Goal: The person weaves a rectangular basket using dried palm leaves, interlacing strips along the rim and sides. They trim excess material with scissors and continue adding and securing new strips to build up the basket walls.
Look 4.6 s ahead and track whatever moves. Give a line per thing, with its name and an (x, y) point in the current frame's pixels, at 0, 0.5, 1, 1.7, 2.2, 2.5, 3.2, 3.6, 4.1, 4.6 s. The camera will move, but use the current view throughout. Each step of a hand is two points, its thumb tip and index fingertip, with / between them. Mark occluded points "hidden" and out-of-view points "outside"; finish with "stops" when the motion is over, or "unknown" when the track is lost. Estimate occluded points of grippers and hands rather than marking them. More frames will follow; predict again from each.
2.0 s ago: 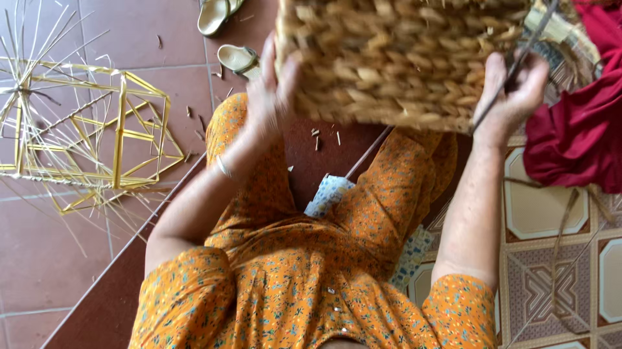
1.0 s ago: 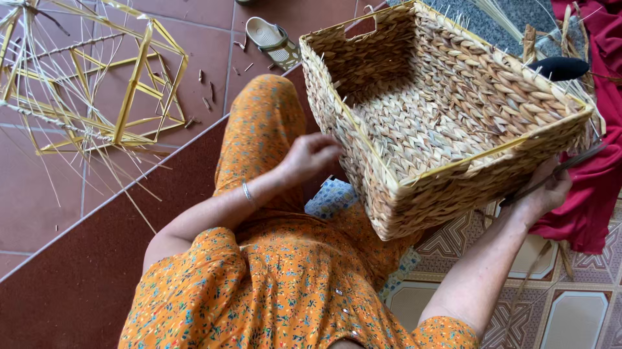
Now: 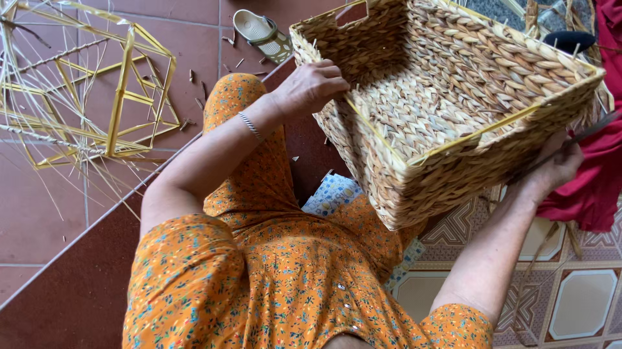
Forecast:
woven rectangular basket: (442, 107) (390, 101) (382, 97) outside outside outside (292, 16) outside outside outside
black metal scissors: (573, 141) (548, 138) (531, 144) (519, 143) (457, 201) (446, 193) (473, 153) (493, 123) stops
left hand: (338, 93)/(351, 85) (305, 109)/(324, 102) (328, 157)/(350, 109) outside outside outside outside outside (481, 8)/(463, 19) (507, 17)/(490, 25)
right hand: (587, 135)/(571, 121) (514, 121)/(528, 122) (480, 129)/(482, 131) (479, 117)/(489, 117) (432, 189)/(452, 193) (430, 198)/(445, 189) (470, 132)/(470, 127) (592, 18)/outside (604, 28)/outside (576, 48)/(594, 49)

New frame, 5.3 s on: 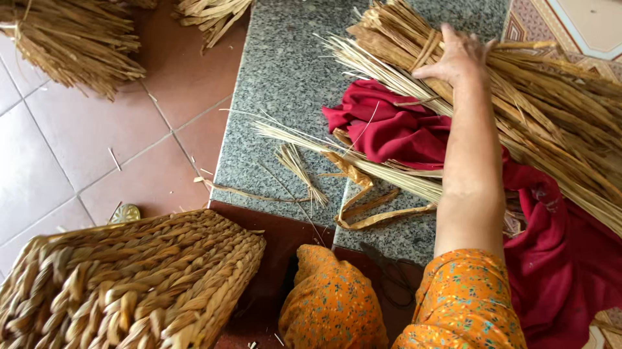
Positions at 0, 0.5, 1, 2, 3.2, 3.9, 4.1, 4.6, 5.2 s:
woven rectangular basket: (131, 286) (170, 274) (186, 289) (192, 256) (201, 278) (204, 252) (194, 254) (170, 284) (169, 300)
tied bundle of brown dried leaves: (501, 97) hidden hidden (490, 318) (490, 318) (490, 318) (490, 318) (490, 318) (470, 295)
left hand: (167, 242)/(173, 243) (83, 304)/(93, 300) (63, 334)/(77, 324) (74, 277)/(89, 274) (164, 340)/(150, 336) (211, 276)/(208, 271) (223, 264)/(199, 253) (188, 320)/(159, 305) (189, 306)/(156, 300)

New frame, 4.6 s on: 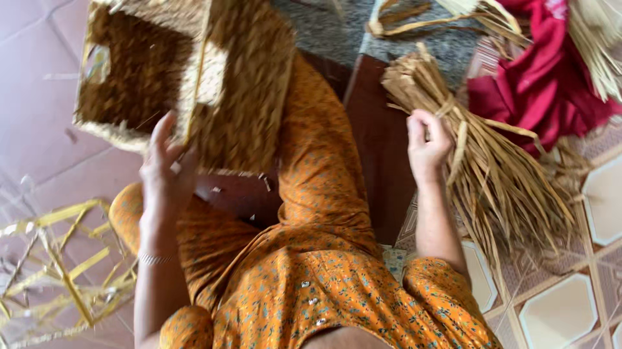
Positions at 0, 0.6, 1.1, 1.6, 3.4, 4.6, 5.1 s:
tied bundle of brown dried leaves: (471, 150) (458, 146) (431, 145) (424, 138) (479, 156) (472, 212) (472, 212)
long dried leaf strip: hidden hidden (350, 107) (348, 112) hidden (254, 85) (273, 111)
left hand: (193, 148)/(166, 117) (197, 128)/(168, 100) (334, 89)/(321, 91) (301, 99)/(302, 105) unknown
right hand: (411, 119)/(417, 111) (410, 120)/(422, 92) (382, 125)/(392, 89) (392, 114)/(398, 83) (447, 122)/(462, 114) (259, 101)/(254, 99) (271, 96)/(271, 102)

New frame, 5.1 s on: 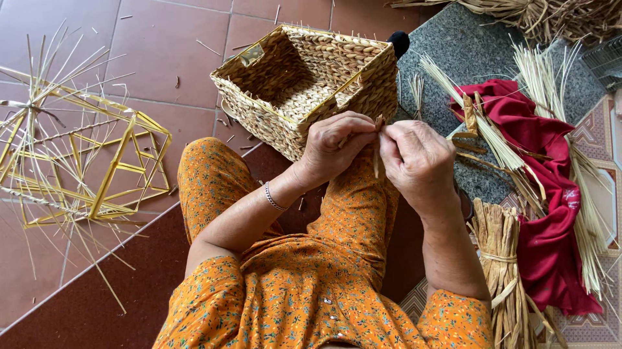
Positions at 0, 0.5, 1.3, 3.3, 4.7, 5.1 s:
black metal scissors: (457, 197) (457, 197) (457, 197) (457, 197) (390, 189) (389, 191)
long dried leaf strip: (378, 141) (379, 148) (382, 139) (256, 204) (300, 177) (303, 178)
left hand: (374, 135)/(372, 128) (375, 138)/(374, 133) (376, 141)/(375, 132) (276, 191)/(271, 190) (338, 165)/(341, 165) (340, 168)/(343, 168)
right hand: (386, 131)/(389, 132) (395, 133)/(393, 133) (387, 144)/(391, 133) (461, 230)/(468, 224) (386, 201)/(372, 172) (382, 197)/(375, 183)

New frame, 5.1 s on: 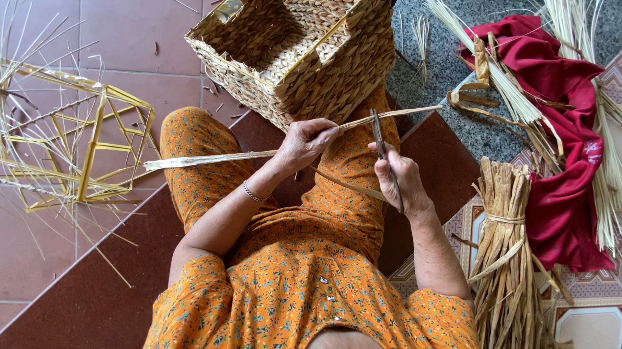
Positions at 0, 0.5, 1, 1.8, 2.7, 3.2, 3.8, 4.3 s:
black metal scissors: (384, 155) (448, 158) (450, 178) stops
long dried leaf strip: (296, 145) (265, 152) (265, 156) (263, 141) (333, 136) (350, 138) (354, 151) (375, 145)
thin tan leaf strip: (355, 186) (355, 186) (355, 186) (443, 121) (494, 195) stops
left hand: (335, 132)/(340, 132) (321, 114)/(325, 114) (317, 103)/(322, 101) (296, 123)/(298, 120) (318, 144)/(318, 139) (340, 149)/(335, 149) (338, 162)/(339, 167) (350, 166)/(348, 165)
right hand: (380, 161)/(374, 145) (437, 158)/(456, 149) (332, 164)/(338, 146) (463, 124)/(467, 127) (418, 102)/(412, 100) (366, 126)/(361, 125) (399, 113)/(393, 108) (451, 86)/(446, 81)

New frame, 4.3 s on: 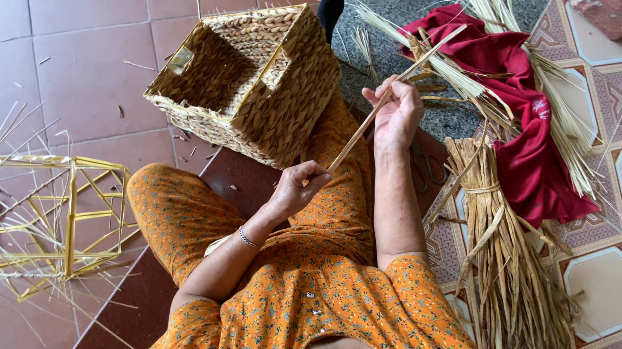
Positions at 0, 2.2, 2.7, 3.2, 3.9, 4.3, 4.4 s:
long dried leaf strip: (345, 153) (296, 169) (295, 94) (295, 99) (341, 112) (287, 153) (285, 207)
left hand: (328, 179)/(326, 178) (288, 160)/(291, 152) (259, 91)/(263, 88) (283, 96)/(283, 100) (294, 103)/(290, 104) (298, 112)/(289, 112) (292, 103)/(292, 107)

